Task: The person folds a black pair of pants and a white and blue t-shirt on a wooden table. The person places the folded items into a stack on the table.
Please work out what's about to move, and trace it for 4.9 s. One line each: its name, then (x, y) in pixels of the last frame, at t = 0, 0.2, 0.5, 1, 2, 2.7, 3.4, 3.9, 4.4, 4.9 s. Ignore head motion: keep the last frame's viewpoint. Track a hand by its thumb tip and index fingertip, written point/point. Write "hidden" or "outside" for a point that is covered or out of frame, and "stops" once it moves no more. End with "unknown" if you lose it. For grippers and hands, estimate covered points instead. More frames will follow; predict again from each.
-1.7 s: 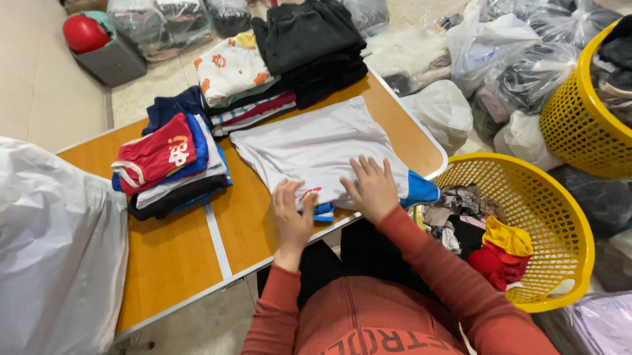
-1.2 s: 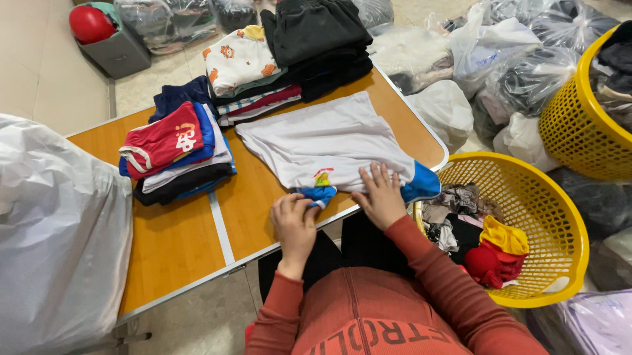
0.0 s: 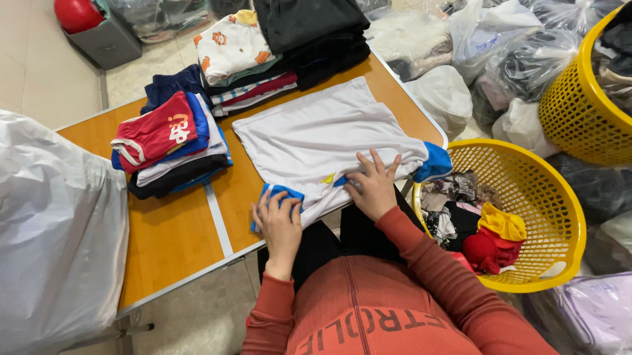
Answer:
white t-shirt with blue sleeves: (324, 143) (326, 142) (324, 143) (323, 148) (321, 151) (321, 163) (321, 154) (314, 153) (310, 148) (308, 144)
left hand: (298, 204)/(295, 199) (281, 206)/(279, 206) (277, 209)/(271, 211) (250, 217)/(245, 222) (241, 213)/(234, 213) (236, 255)/(233, 240) (314, 192)/(301, 166) (292, 186)/(280, 162) (356, 180)/(352, 151) (351, 144)/(344, 123)
right hand: (346, 188)/(348, 179) (346, 187)/(347, 176) (351, 188)/(351, 184) (357, 182)/(363, 180) (335, 216)/(337, 210) (340, 270)/(336, 252) (407, 192)/(427, 172) (423, 182)/(419, 178) (413, 193)/(419, 164) (420, 140)/(425, 139)

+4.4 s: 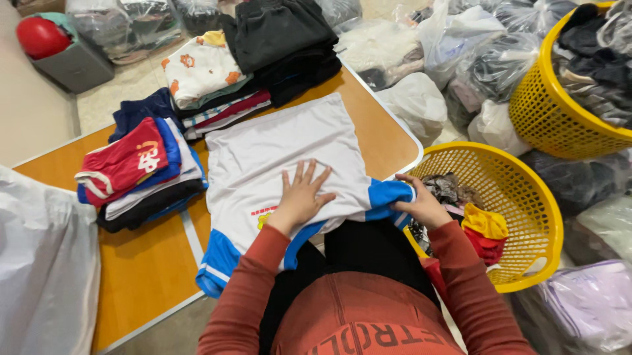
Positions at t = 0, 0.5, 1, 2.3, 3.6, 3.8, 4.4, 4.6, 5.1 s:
white t-shirt with blue sleeves: (286, 168) (285, 163) (290, 163) (292, 174) (301, 164) (310, 170) (306, 171) (300, 173) (295, 160)
left hand: (335, 197)/(329, 167) (327, 160)/(320, 139) (323, 204)/(315, 194) (345, 242)/(361, 233) (317, 232)/(313, 215) (268, 252)/(249, 235) (226, 248)/(226, 250) (240, 227)/(245, 226) (299, 201)/(302, 197)
right hand: (393, 205)/(397, 175) (395, 151)/(400, 150) (412, 158)/(411, 161) (428, 176)/(425, 175) (445, 174)/(439, 168) (455, 170)/(449, 164) (455, 159)/(450, 153) (425, 164)/(425, 154) (353, 181)/(352, 176)

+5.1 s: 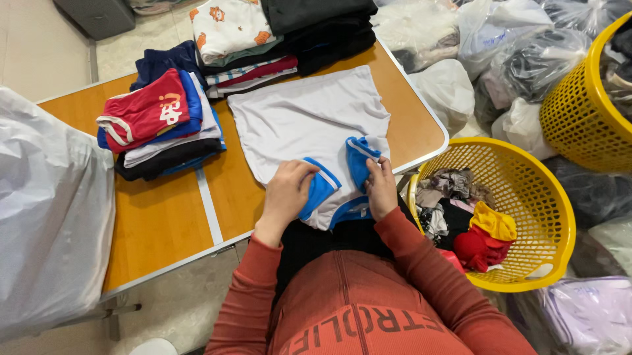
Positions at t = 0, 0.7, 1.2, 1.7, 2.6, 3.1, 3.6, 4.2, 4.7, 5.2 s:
white t-shirt with blue sleeves: (314, 133) (318, 127) (316, 132) (319, 129) (320, 148) (318, 158) (346, 171) (327, 178) (340, 175) (335, 179)
left hand: (313, 175)/(316, 171) (337, 181)/(330, 172) (330, 179)/(330, 158) (326, 178)/(334, 173) (361, 190)/(362, 179) (370, 127)/(364, 127) (354, 92)/(347, 95) (242, 171)/(242, 154) (253, 180)/(255, 175) (236, 152)/(226, 143)
right hand: (370, 163)/(369, 158) (350, 169)/(347, 162) (333, 196)/(332, 176) (332, 201)/(339, 175) (376, 217)/(373, 201) (380, 246)/(374, 237) (395, 252)/(389, 242) (397, 250)/(394, 242) (473, 192)/(463, 180) (438, 80)/(438, 75)

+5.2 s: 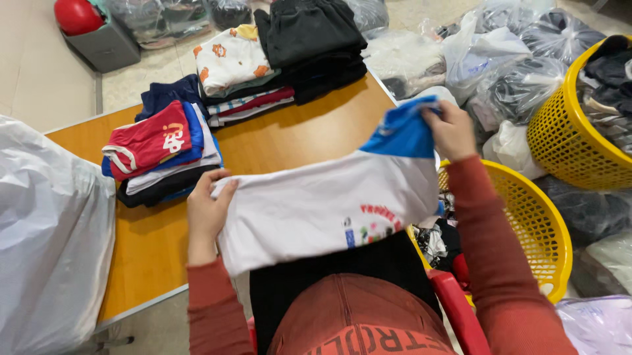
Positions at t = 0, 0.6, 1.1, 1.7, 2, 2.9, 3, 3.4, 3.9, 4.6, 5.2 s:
white t-shirt with blue sleeves: (331, 205) (322, 194) (319, 182) (317, 184) (317, 183) (324, 183) (326, 182) (318, 184) stops
left hand: (233, 181)/(224, 172) (296, 195)/(280, 174) (295, 183)/(275, 162) (291, 185)/(273, 165) (290, 187)/(273, 167) (338, 185)/(316, 161) (332, 184)/(309, 160) (291, 187)/(268, 167) (271, 192)/(247, 173) (325, 195)/(314, 170) (366, 202)/(361, 174)
right hand: (426, 110)/(425, 105) (340, 177)/(355, 150) (336, 165)/(350, 135) (335, 168)/(347, 138) (361, 165)/(371, 138) (361, 165)/(373, 138) (361, 164)/(373, 138) (361, 165)/(373, 138) (361, 165)/(374, 138) (360, 166)/(373, 138) (379, 136)/(382, 126)

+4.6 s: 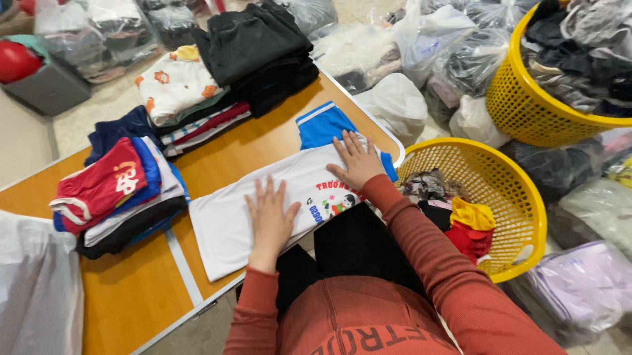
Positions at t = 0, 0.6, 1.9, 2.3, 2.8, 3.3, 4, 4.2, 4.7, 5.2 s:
white t-shirt with blue sleeves: (294, 195) (290, 195) (281, 203) (282, 203) (285, 203) (286, 201) (289, 204) (287, 202) (262, 209) (264, 210)
left hand: (298, 204)/(282, 180) (340, 203)/(330, 175) (330, 193)/(310, 162) (319, 170)/(333, 150) (342, 177)/(336, 152) (352, 191)/(335, 161) (353, 190)/(335, 162) (353, 190)/(333, 158) (292, 171)/(298, 159) (268, 194)/(245, 179)
right hand: (329, 167)/(337, 137) (341, 134)/(343, 124) (356, 158)/(356, 156) (365, 165)/(355, 161) (348, 156)/(347, 143) (361, 161)/(388, 139) (370, 168)/(381, 161) (367, 159)/(373, 152) (304, 196)/(304, 176) (293, 196)/(289, 182)

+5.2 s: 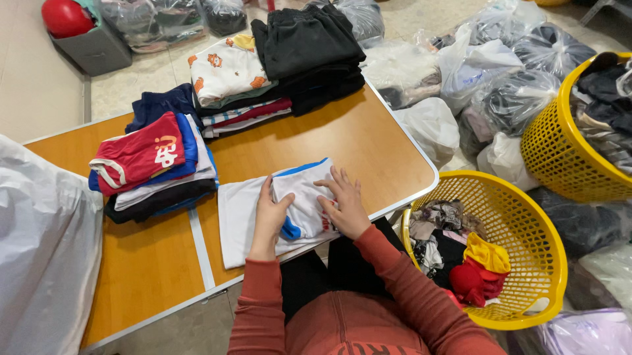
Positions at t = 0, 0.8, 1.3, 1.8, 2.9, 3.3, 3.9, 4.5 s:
white t-shirt with blue sleeves: (286, 209) (276, 212) (280, 210) (293, 209) (273, 208) (286, 207) (285, 212) (283, 215)
left hand: (292, 194)/(272, 174) (322, 197)/(296, 176) (309, 205)/(284, 181) (328, 203)/(302, 176) (254, 184)/(249, 181) (282, 181)/(279, 174) (304, 215)/(281, 193) (256, 212)/(246, 208)
right hand: (319, 200)/(317, 186) (318, 212)/(328, 178) (329, 204)/(339, 198) (347, 196)/(344, 163) (264, 240)/(261, 210) (282, 219)/(281, 199) (310, 208)/(319, 181) (292, 180)/(300, 171)

